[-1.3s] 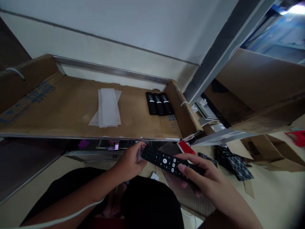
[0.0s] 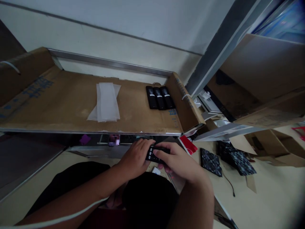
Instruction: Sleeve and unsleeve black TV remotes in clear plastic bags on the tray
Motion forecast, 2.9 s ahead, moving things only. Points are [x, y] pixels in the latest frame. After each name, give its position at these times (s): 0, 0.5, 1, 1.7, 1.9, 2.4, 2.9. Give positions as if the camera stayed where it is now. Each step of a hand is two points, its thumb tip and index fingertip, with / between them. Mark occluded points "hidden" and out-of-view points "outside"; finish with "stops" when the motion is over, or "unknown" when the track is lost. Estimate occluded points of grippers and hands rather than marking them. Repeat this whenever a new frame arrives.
black TV remote: [152, 153] [150, 149] [150, 150] [150, 148] [151, 148] [141, 167] [140, 165]
clear plastic bag: hidden hidden hidden [148, 151] [148, 152] [143, 162] [145, 157]
left hand: [147, 159]/[156, 144] [148, 153]/[153, 142] [145, 150]/[148, 147] [150, 145]/[145, 144] [151, 145]/[145, 145] [151, 147]/[148, 144] [157, 164]/[154, 162]
right hand: [153, 151]/[149, 151] [155, 149]/[152, 152] [155, 148]/[152, 153] [154, 141]/[151, 151] [154, 153]/[149, 146] [151, 153]/[147, 156] [168, 140]/[165, 133]

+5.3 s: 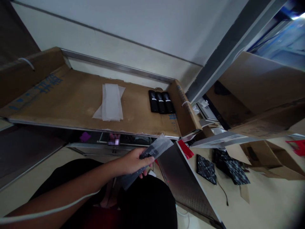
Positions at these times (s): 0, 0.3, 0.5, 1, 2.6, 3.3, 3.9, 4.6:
black TV remote: [137, 167] [139, 166] [142, 165] [141, 165] [114, 187] [64, 83] [59, 85] [59, 85]
clear plastic bag: [144, 159] [149, 158] [149, 157] [148, 156] [114, 187] [58, 90] [52, 91] [52, 91]
left hand: [154, 159]/[152, 161] [157, 166]/[153, 164] [158, 167]/[156, 162] [156, 160]/[152, 162] [122, 169]/[129, 174] [77, 88]/[61, 73] [93, 96]/[89, 96] [93, 96]/[89, 97]

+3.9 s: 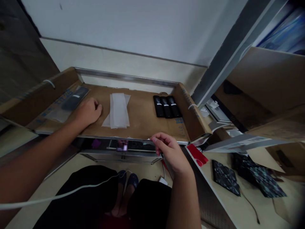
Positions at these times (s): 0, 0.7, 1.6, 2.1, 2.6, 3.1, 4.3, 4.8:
black TV remote: [159, 106] [159, 106] [159, 106] [159, 106] [159, 106] [157, 105] [166, 125] [156, 128]
left hand: [102, 106]/[99, 106] [102, 106]/[99, 107] [103, 106]/[99, 107] [103, 107]/[100, 107] [102, 106]/[100, 107] [103, 106]/[100, 108] [103, 106]/[101, 107] [123, 125]/[123, 119]
right hand: [152, 138]/[151, 141] [168, 127]/[162, 140] [164, 122]/[157, 132] unknown

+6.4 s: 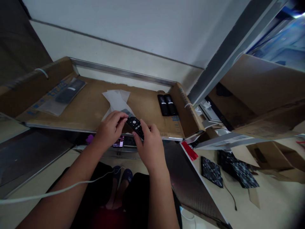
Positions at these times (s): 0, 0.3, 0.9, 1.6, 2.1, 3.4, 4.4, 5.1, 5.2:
black TV remote: [135, 125] [139, 119] [148, 122] [149, 114] [148, 112] hidden [85, 95] [83, 95] [83, 95]
clear plastic bag: [118, 105] [131, 105] [148, 110] [148, 111] [148, 111] hidden [82, 100] [78, 100] [78, 100]
left hand: [125, 120]/[128, 119] [140, 123]/[143, 123] [144, 121]/[147, 121] [147, 123]/[148, 123] [146, 120]/[145, 121] unknown
right hand: [136, 133]/[139, 119] [141, 131]/[144, 118] [144, 136]/[151, 123] [149, 124]/[152, 120] [152, 122]/[152, 124] [149, 122]/[151, 122] [159, 117]/[160, 111] [159, 110]/[164, 108] [157, 113]/[164, 111]

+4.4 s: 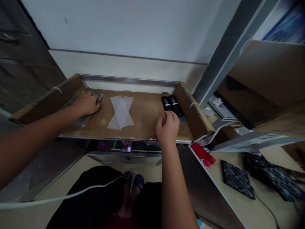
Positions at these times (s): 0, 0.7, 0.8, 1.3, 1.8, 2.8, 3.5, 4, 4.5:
black TV remote: [167, 106] [163, 108] [162, 110] [161, 117] [158, 133] [148, 131] [145, 129] [144, 125] [144, 117]
clear plastic bag: [122, 112] [122, 112] [121, 111] [122, 110] [130, 110] [124, 113] [140, 115] [145, 113] [143, 113]
left hand: [103, 105]/[98, 102] [126, 129]/[123, 124] [125, 128]/[123, 125] [122, 123]/[121, 124] [136, 122]/[137, 123] [134, 125]/[135, 123] [140, 130]/[141, 130] [138, 127]/[140, 126] [137, 127]/[139, 127]
right hand: [161, 120]/[162, 113] [163, 113]/[167, 111] [160, 116]/[167, 113] [159, 130]/[163, 126] [161, 138]/[160, 138] [148, 139]/[154, 134] [141, 142]/[143, 131] [142, 140]/[148, 128] [146, 130]/[149, 127]

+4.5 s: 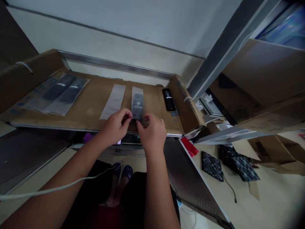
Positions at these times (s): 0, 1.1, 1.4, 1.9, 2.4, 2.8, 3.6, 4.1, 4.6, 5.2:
black TV remote: [137, 107] [137, 102] [136, 100] [129, 95] [90, 86] [84, 87] [76, 88] [78, 89] stops
black TV remote: [169, 100] [169, 100] [169, 100] [169, 100] [169, 99] [165, 101] [162, 103] [153, 105] [143, 107] [136, 120]
clear plastic bag: [137, 104] [136, 105] [136, 103] [128, 104] [83, 93] [81, 93] [72, 95] stops
clear plastic bag: [113, 102] [113, 102] [113, 102] [113, 102] [113, 102] [113, 102] [113, 102] [113, 102] [117, 100] [119, 99]
left hand: [129, 119]/[132, 118] [122, 103]/[121, 100] [125, 99]/[123, 100] [130, 86]/[137, 92] [102, 84]/[94, 82] [99, 84]/[87, 86] [91, 85]/[77, 85] [108, 114]/[107, 105] [115, 116]/[115, 117] [117, 114]/[121, 113]
right hand: [139, 122]/[143, 119] [143, 117]/[143, 118] [144, 111]/[146, 114] [132, 117]/[135, 115] [160, 105]/[163, 98] [162, 106]/[162, 104] [159, 106]/[165, 102] [152, 110]/[158, 108] [145, 112]/[147, 108] [139, 124]/[139, 121]

